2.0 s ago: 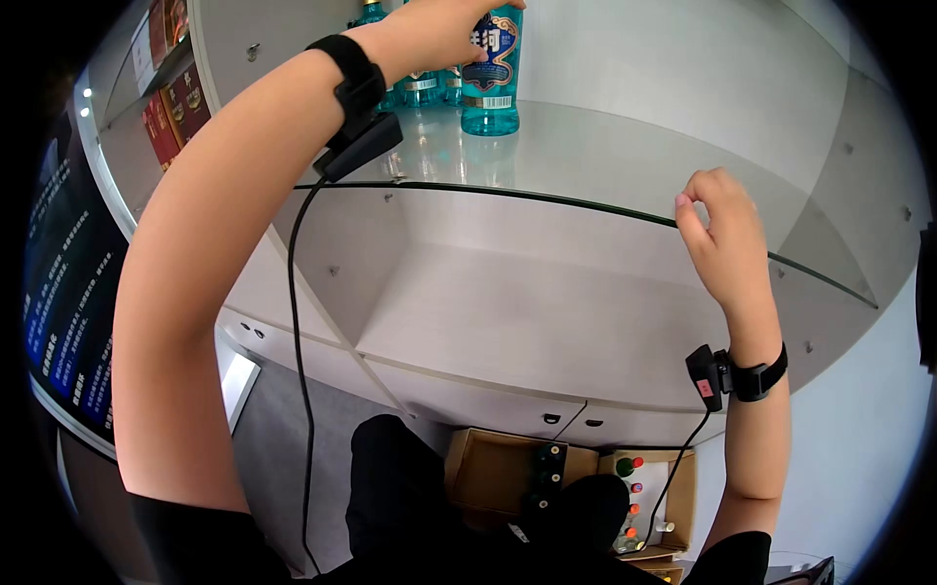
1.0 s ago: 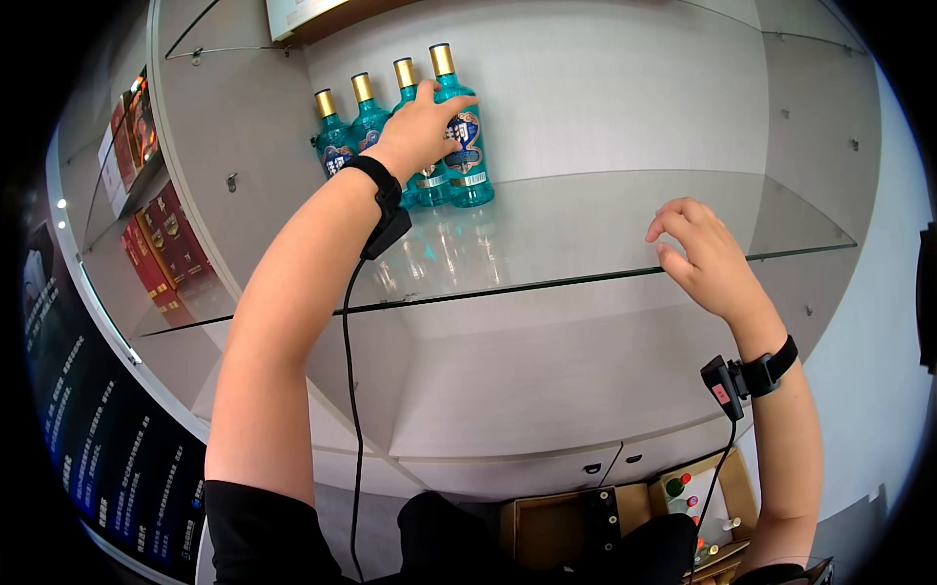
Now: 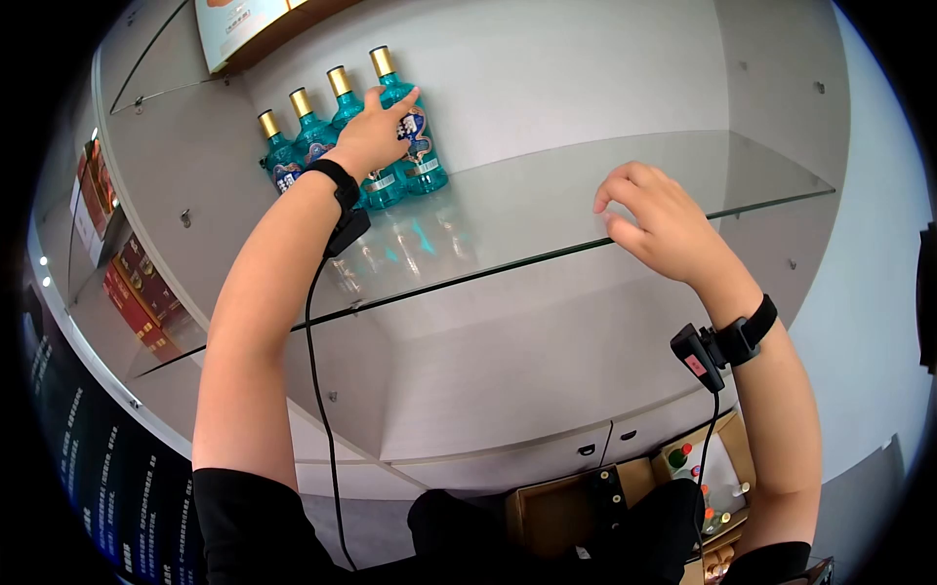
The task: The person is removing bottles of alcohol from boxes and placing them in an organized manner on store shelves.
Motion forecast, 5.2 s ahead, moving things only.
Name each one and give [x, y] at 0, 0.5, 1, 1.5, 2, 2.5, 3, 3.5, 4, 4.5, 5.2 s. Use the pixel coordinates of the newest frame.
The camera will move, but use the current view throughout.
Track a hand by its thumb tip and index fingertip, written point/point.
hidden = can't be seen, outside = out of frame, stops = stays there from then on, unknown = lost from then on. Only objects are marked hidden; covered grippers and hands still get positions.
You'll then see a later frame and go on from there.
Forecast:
teal liquor bottle with gold cap: [413, 133] [361, 124] stops
teal liquor bottle with gold cap: [597, 481] [597, 481] [597, 481] [591, 481] [590, 482] [577, 488] [567, 494] [543, 462] [531, 377] [402, 180] [412, 144]
left hand: [400, 139]/[417, 87] [464, 173]/[485, 111] [529, 467]/[543, 460] [525, 486]/[530, 484] [503, 492]/[508, 489] [541, 497]/[547, 483] [567, 521]/[576, 473] [542, 507]/[544, 439] [527, 484]/[495, 354] [461, 244]/[420, 152] [460, 159]/[428, 123]
right hand: [620, 219]/[612, 206] [607, 208]/[610, 179] [623, 417]/[621, 417] [597, 481]/[599, 467] [597, 479]/[597, 469] [591, 485]/[588, 474] [583, 496]/[570, 486] [565, 497]/[562, 438] [503, 466]/[493, 385] [451, 297]/[448, 194] [446, 213]/[451, 157]

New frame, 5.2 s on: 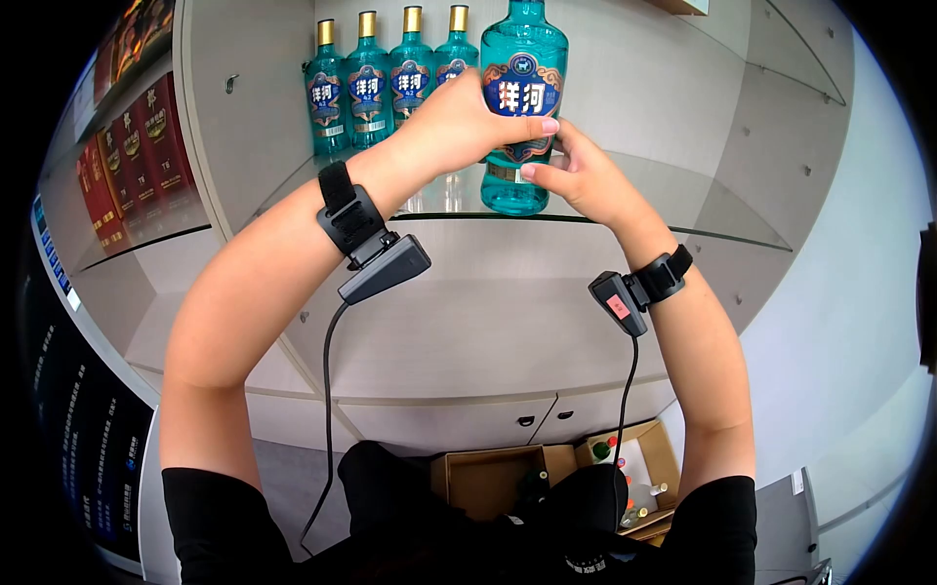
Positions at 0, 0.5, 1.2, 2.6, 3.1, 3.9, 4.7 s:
teal liquor bottle with gold cap: [521, 102] [521, 104] [503, 94] hidden [502, 87] [504, 89] [498, 79]
left hand: [558, 128]/[522, 92] [546, 126]/[502, 87] [531, 119]/[459, 73] unknown
right hand: [518, 164]/[521, 124] [516, 162]/[516, 130] [579, 169]/[587, 145] [576, 164]/[579, 156] [575, 163]/[577, 155] [574, 165]/[580, 157] [589, 162]/[586, 153]

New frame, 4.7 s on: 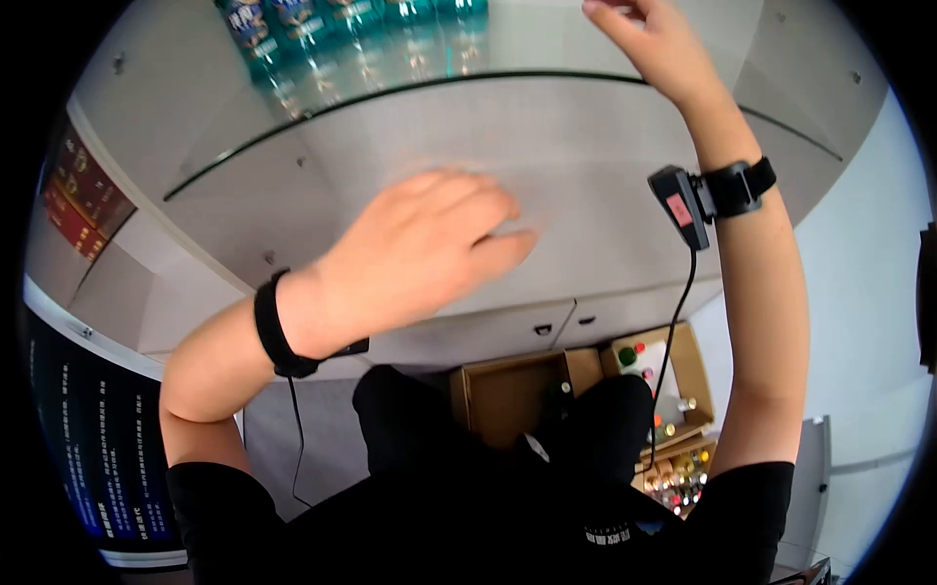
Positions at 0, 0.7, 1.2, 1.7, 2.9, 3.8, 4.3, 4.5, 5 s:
teal liquor bottle with gold cap: [558, 393] [558, 393] [551, 392] [550, 393] [506, 383] outside outside outside outside
left hand: [477, 246]/[524, 229] [467, 360]/[476, 357] [475, 375]/[479, 373] [472, 386]/[476, 384] [507, 415]/[516, 359] [554, 197]/[516, 8] outside outside outside
right hand: [591, 9]/outside [568, 335]/[557, 331] [560, 387]/[564, 379] [559, 389]/[563, 385] [517, 392]/[509, 345] [526, 225]/[547, 25] [533, 7]/outside outside outside

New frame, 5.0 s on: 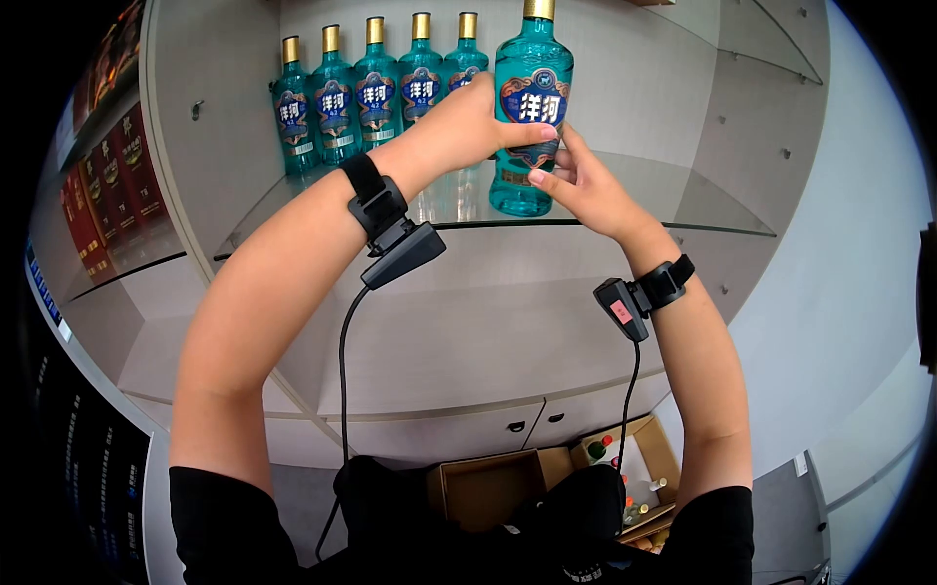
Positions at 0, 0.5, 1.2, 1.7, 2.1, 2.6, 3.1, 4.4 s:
teal liquor bottle with gold cap: [530, 108] [527, 106] [518, 101] [510, 95] [506, 94] [508, 95] [507, 93] hidden
left hand: [553, 135]/[506, 93] [556, 133]/[509, 103] [463, 206]/[458, 204] [463, 210]/[458, 208] [462, 210]/[457, 209] [462, 209]/[459, 206] [463, 208]/[460, 207] [463, 251]/[466, 242]
right hand: [528, 172]/[542, 111] [531, 153]/[540, 46] [524, 120]/[525, 42] [512, 103]/[517, 43] [507, 105]/[516, 43] [506, 107]/[521, 46] [498, 112]/[516, 60] [550, 305]/[541, 295]

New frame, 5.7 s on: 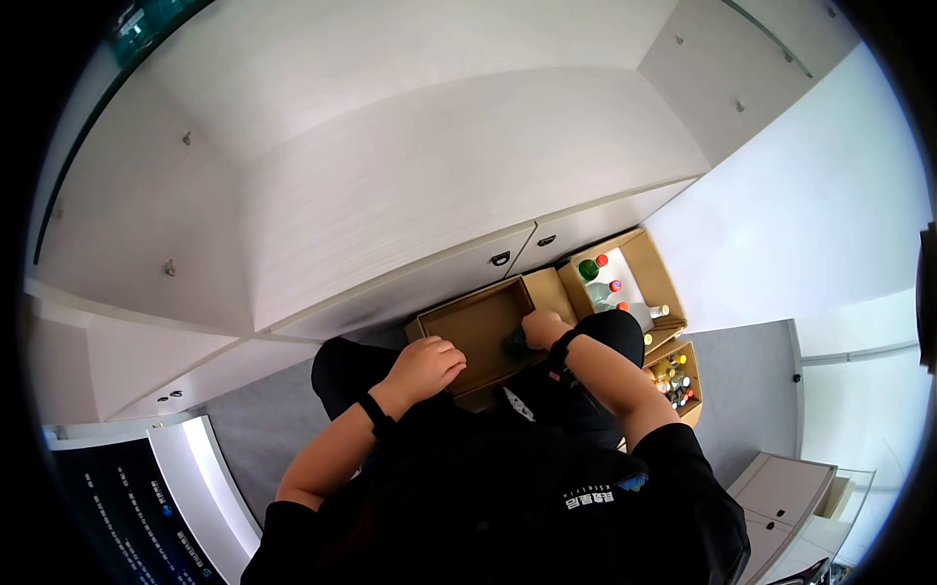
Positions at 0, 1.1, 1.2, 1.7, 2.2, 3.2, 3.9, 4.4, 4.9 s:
teal liquor bottle with gold cap: [518, 344] [503, 318] [504, 308] [584, 231] hidden hidden hidden hidden hidden
left hand: [462, 364]/[459, 361] [501, 377]/[528, 301] [503, 376]/[532, 297] [560, 344]/[534, 190] unknown
right hand: [534, 335]/[533, 332] [546, 366]/[483, 290] [540, 370]/[477, 266] [585, 331]/[629, 159] unknown

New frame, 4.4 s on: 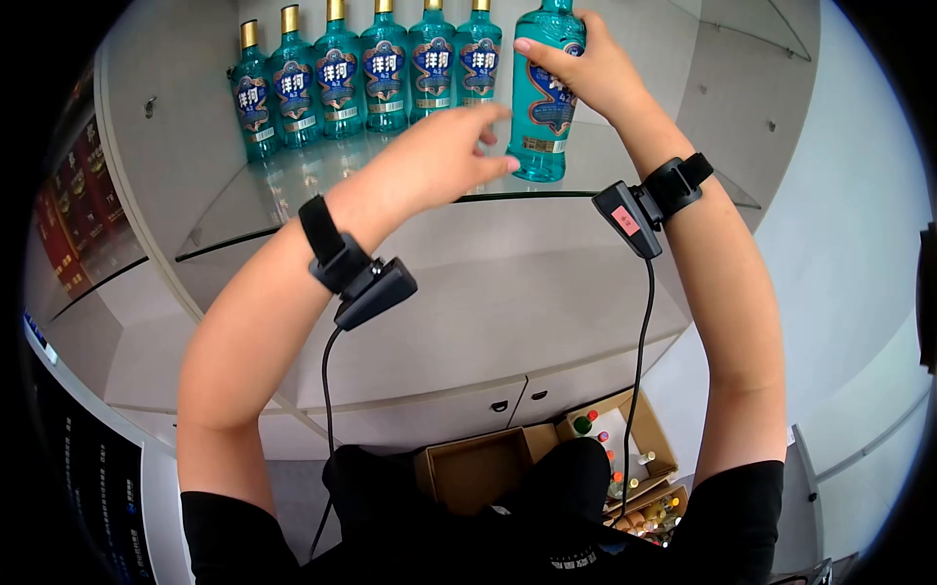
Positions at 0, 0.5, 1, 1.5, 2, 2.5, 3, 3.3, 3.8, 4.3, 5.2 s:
teal liquor bottle with gold cap: [546, 88] [545, 77] [540, 74] [533, 71] [528, 69] [523, 68] [523, 66] [518, 131] [518, 131] [518, 131] hidden
left hand: [514, 159]/[504, 110] [447, 179]/[442, 172] [448, 181]/[440, 175] [448, 182]/[435, 178] [449, 182]/[436, 178] [449, 182]/[434, 177] [448, 183]/[436, 177] [444, 181]/[435, 173] [464, 259]/[465, 253] [460, 389]/[464, 373] [458, 384]/[457, 377]
right hand: [523, 45]/[564, 19] [526, 51]/[557, 3] [545, 51]/[541, 16] [539, 51]/[535, 23] [527, 51]/[531, 24] [522, 56]/[522, 26] [517, 62]/[520, 32] [550, 67]/[556, 43] [685, 295]/[672, 280] [630, 418]/[627, 412] [584, 422]/[588, 415]

